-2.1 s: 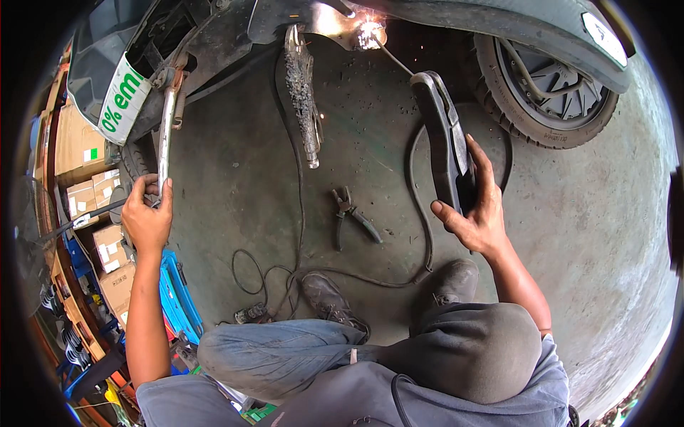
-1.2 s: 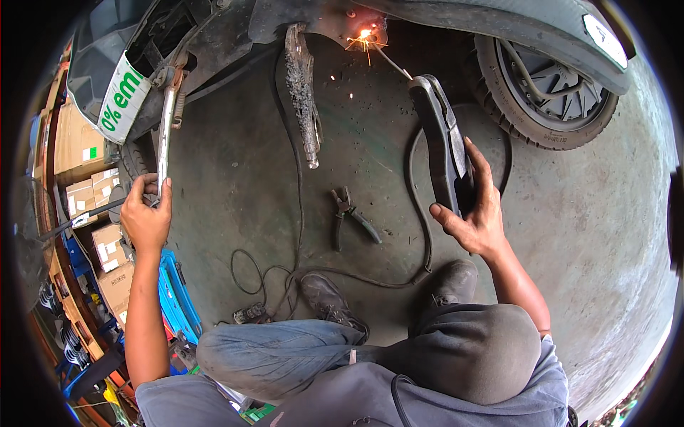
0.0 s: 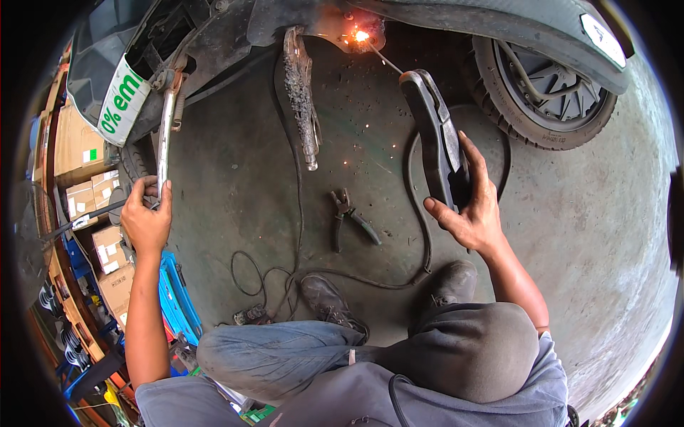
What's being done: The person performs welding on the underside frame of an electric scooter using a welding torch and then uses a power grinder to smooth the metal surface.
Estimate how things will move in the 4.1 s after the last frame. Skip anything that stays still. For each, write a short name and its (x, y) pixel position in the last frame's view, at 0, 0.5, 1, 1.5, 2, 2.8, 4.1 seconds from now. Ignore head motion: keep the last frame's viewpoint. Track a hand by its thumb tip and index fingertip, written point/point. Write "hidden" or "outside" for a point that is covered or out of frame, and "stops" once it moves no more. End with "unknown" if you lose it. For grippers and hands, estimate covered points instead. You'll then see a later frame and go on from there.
black welding electrode holder: (438, 141) (452, 139) (447, 138) (452, 139) (459, 139) (453, 136) (454, 131)
right hand: (430, 202)/(463, 131) (441, 201)/(470, 130) (439, 201)/(467, 130) (460, 201)/(468, 134) (455, 196)/(481, 134) (447, 199)/(476, 130) (448, 200)/(477, 126)

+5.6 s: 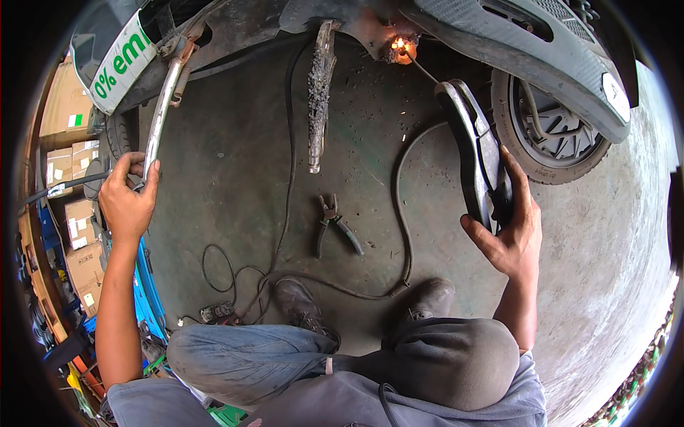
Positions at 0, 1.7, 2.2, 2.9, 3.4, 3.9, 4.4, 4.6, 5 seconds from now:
black welding electrode holder: (477, 152) (471, 150) (467, 150) (466, 153) (475, 147) (497, 138) (472, 210) (482, 235) (479, 226)
left hand: (153, 162)/(141, 159) (152, 161)/(140, 160) (152, 162)/(141, 159) (153, 162)/(140, 159) (153, 161)/(141, 159) (152, 161)/(141, 158) (159, 153)/(147, 149) (160, 152)/(146, 148) (181, 148)/(168, 147)
right hand: (469, 220)/(502, 149) (463, 218)/(498, 147) (459, 218)/(494, 148) (457, 219)/(492, 149) (460, 212)/(500, 145) (489, 213)/(523, 139) (460, 250)/(492, 212) (466, 266)/(495, 236) (483, 246)/(497, 226)

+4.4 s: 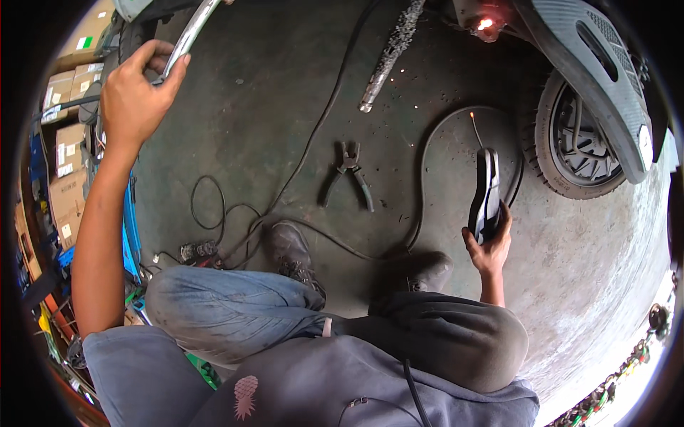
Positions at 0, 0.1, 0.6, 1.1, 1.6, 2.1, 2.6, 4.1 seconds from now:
black welding electrode holder: (486, 194) (485, 222) (484, 212) (452, 232) hidden hidden hidden hidden
white power plug with black cord: (157, 257) (157, 257) (157, 257) (157, 257) (157, 257) (154, 261) (159, 252) (177, 247)
left hand: (185, 57)/(170, 52) (185, 56)/(169, 52) (213, 55)/(196, 53) (184, 66)/(166, 47) (189, 326)/(189, 326) (219, 315)/(222, 327) stops
right hand: (468, 230)/(505, 201) (466, 247)/(499, 226) (482, 232)/(500, 217) (517, 80)/(511, 57) (185, 254)/(176, 253) (151, 280)/(147, 277) (149, 266)/(149, 264) (168, 271)/(167, 262)

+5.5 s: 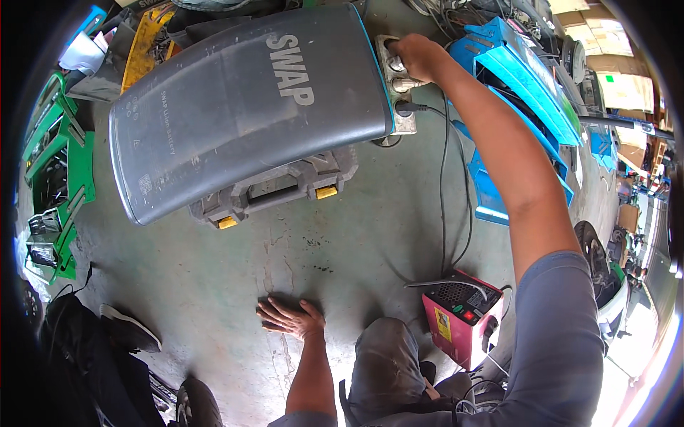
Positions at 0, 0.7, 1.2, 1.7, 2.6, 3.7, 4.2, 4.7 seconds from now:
teal and black angle grinder: (463, 296) (463, 296) (463, 296) (463, 296) (463, 296) (519, 406) (506, 409) (494, 395)
left hand: (300, 297)/(266, 298) (301, 296)/(268, 296) (300, 296)/(267, 296) (299, 299)/(266, 300) (247, 258)/(218, 261) (511, 416)/(520, 402) (510, 412)/(515, 404) (497, 401)/(503, 387)
right hand: (409, 59)/(400, 55) (408, 63)/(400, 57) (405, 62)/(397, 52) (402, 69)/(397, 54) (500, 341)/(500, 336) (514, 404)/(525, 398) (502, 403)/(510, 398) (496, 392)/(488, 390)

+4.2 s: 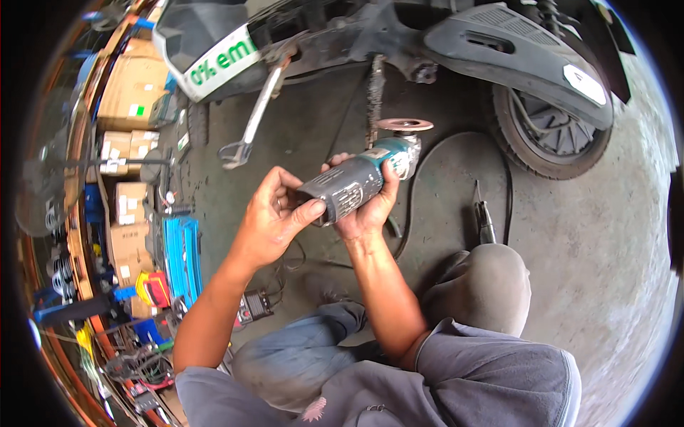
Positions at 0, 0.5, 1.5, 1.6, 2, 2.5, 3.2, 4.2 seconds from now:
teal and black angle grinder: (363, 176) (425, 148) (441, 127) (443, 128) (445, 127) (443, 126) (446, 121) (447, 119)
left hand: (322, 206)/(303, 191) (378, 188)/(361, 163) (444, 158)/(448, 160) (444, 159)/(449, 161) (445, 161)/(450, 159) (444, 160)/(447, 159) (448, 154)/(451, 152) (451, 150)/(451, 152)
right hand: (393, 162)/(353, 156) (403, 154)/(426, 157) (426, 159)/(462, 151) (427, 159)/(462, 150) (428, 161)/(462, 151) (426, 159)/(462, 150) (431, 155)/(463, 146) (431, 153)/(465, 144)

